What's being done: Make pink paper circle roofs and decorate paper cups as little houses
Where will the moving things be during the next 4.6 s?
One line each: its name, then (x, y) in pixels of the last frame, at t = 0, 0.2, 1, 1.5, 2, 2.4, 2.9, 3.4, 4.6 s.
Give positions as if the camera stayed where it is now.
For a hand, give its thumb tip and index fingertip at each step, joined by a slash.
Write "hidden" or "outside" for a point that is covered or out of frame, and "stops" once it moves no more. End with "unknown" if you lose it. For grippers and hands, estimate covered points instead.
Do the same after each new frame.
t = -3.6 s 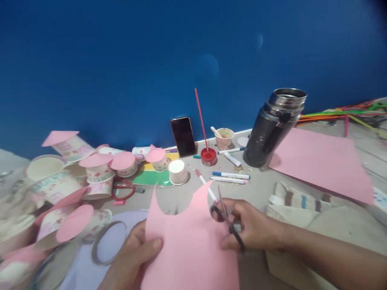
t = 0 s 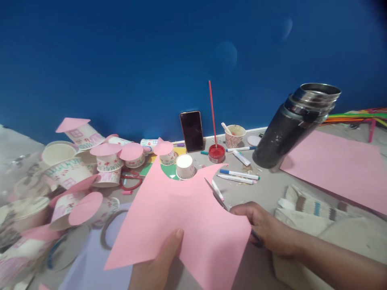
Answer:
pink paper sheet with curved cutouts: (184, 217) (185, 219) (186, 219) (185, 219) (185, 219) (184, 219) (185, 219) (184, 221) (180, 228)
black-handled scissors: (226, 207) (225, 209) (227, 207) (226, 207) (226, 208) (227, 209) (227, 210) (227, 211) (230, 220)
left hand: (178, 228)/(164, 214) (178, 229)/(166, 217) (176, 229)/(167, 218) (172, 229)/(164, 215) (173, 230)/(168, 222) (175, 230)/(168, 220) (174, 231)/(169, 217) (172, 230)/(165, 214) (165, 231)/(162, 220)
right hand: (238, 239)/(243, 238) (236, 236)/(243, 238) (235, 234)/(241, 239) (239, 233)/(242, 238) (237, 232)/(241, 239) (236, 233)/(241, 239) (228, 235)/(241, 243) (229, 238)/(239, 244) (227, 246)/(243, 244)

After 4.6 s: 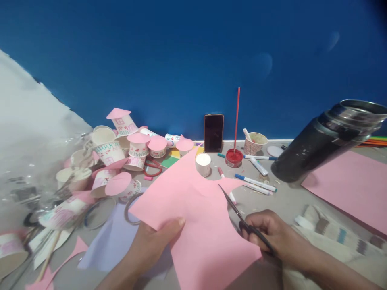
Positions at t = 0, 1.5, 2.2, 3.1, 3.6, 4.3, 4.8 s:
pink paper sheet with curved cutouts: (195, 216) (189, 231) (185, 239) (186, 242) (185, 245) (181, 248) (178, 240)
black-handled scissors: (243, 221) (243, 229) (242, 232) (242, 234) stops
left hand: (184, 215)/(180, 206) (178, 215)/(177, 199) (177, 220)/(179, 207) (174, 223)/(170, 218) (174, 225)/(170, 217) (175, 224)/(179, 226) (175, 217)/(178, 211)
right hand: (239, 243)/(254, 247) (246, 251)/(254, 257) (246, 256)/(257, 262) (243, 259)/(258, 265) (242, 259)/(258, 265) (245, 263)/(256, 268) (249, 261)/(258, 268)

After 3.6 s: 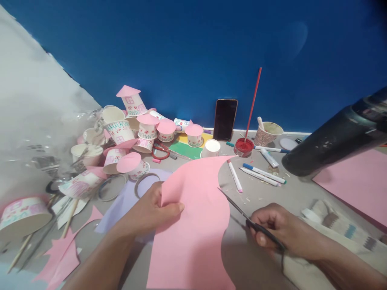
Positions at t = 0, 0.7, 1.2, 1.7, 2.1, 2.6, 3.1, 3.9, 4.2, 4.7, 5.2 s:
pink paper sheet with curved cutouts: (193, 221) (189, 223) (187, 216) (189, 217) (190, 216) (189, 216) (190, 221) (188, 227) (189, 228) (189, 232) (190, 234)
black-handled scissors: (248, 219) (248, 222) (249, 220) (249, 221) (250, 221) (249, 221) (249, 224) (248, 231) (248, 231) (248, 236) (248, 238)
left hand: (183, 202)/(179, 195) (184, 201)/(187, 204) (185, 195)/(187, 191) (185, 197)/(186, 193) (185, 196)/(187, 193) (186, 196)/(187, 191) (185, 200)/(180, 200) (183, 207)/(176, 207) (184, 210)/(175, 210) (184, 215)/(173, 212) (184, 216)/(174, 213)
right hand: (249, 239)/(262, 246) (252, 242)/(260, 248) (256, 241)/(261, 248) (257, 241)/(260, 248) (256, 240)/(261, 247) (254, 238)/(261, 248) (256, 244)/(264, 251) (254, 253)/(266, 259) (254, 254)/(268, 260) (252, 261)/(266, 266) (251, 261)/(267, 269)

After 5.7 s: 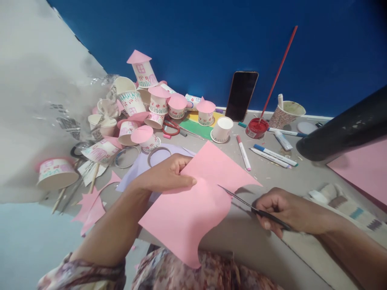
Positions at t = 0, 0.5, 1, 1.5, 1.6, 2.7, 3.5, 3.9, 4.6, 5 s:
pink paper sheet with curved cutouts: (200, 199) (204, 176) (209, 157) (207, 153) (207, 154) (209, 158) (211, 157) (211, 156) (214, 158) (214, 157)
black-handled scissors: (253, 209) (263, 190) (251, 186) stops
right hand: (255, 222)/(265, 233) (277, 203)/(270, 217) (252, 196)/(254, 208) (260, 196)/(250, 211) (260, 196)/(249, 212) (259, 198)/(256, 212) (258, 197)/(257, 213) (257, 201)/(259, 214) (261, 202)/(262, 216) (260, 203)/(262, 217)

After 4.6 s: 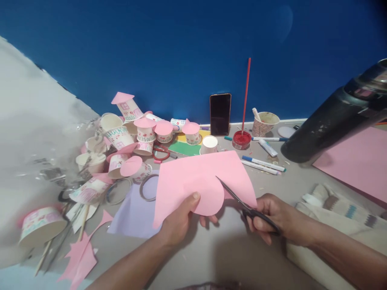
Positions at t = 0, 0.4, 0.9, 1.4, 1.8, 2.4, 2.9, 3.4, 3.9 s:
pink paper sheet with curved cutouts: (203, 181) (203, 181) (203, 183) (202, 176) (196, 174) (206, 179) stops
left hand: (202, 191)/(217, 213) (202, 192)/(217, 211) (204, 194)/(217, 214) (199, 187)/(197, 219) (199, 186)/(199, 219) (203, 192)/(201, 227) stops
right hand: (252, 223)/(260, 236) (253, 225)/(261, 237) (252, 226)/(258, 237) (252, 223)/(256, 235) (256, 218)/(251, 240) (254, 225)/(256, 238) (251, 225)/(254, 235) stops

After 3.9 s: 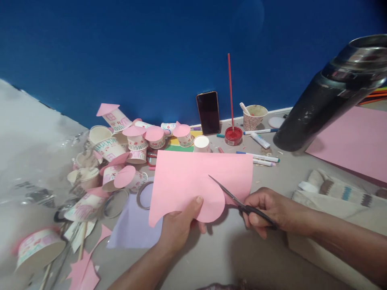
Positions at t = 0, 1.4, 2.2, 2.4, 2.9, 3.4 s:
left hand: (200, 195)/(200, 231) (201, 197)/(202, 232) (200, 199)/(199, 234) (199, 199)/(198, 234) (199, 199)/(195, 233) (197, 200)/(191, 227)
right hand: (245, 220)/(251, 229) (247, 224)/(255, 230) (247, 228)/(256, 230) (247, 229)/(257, 231) stops

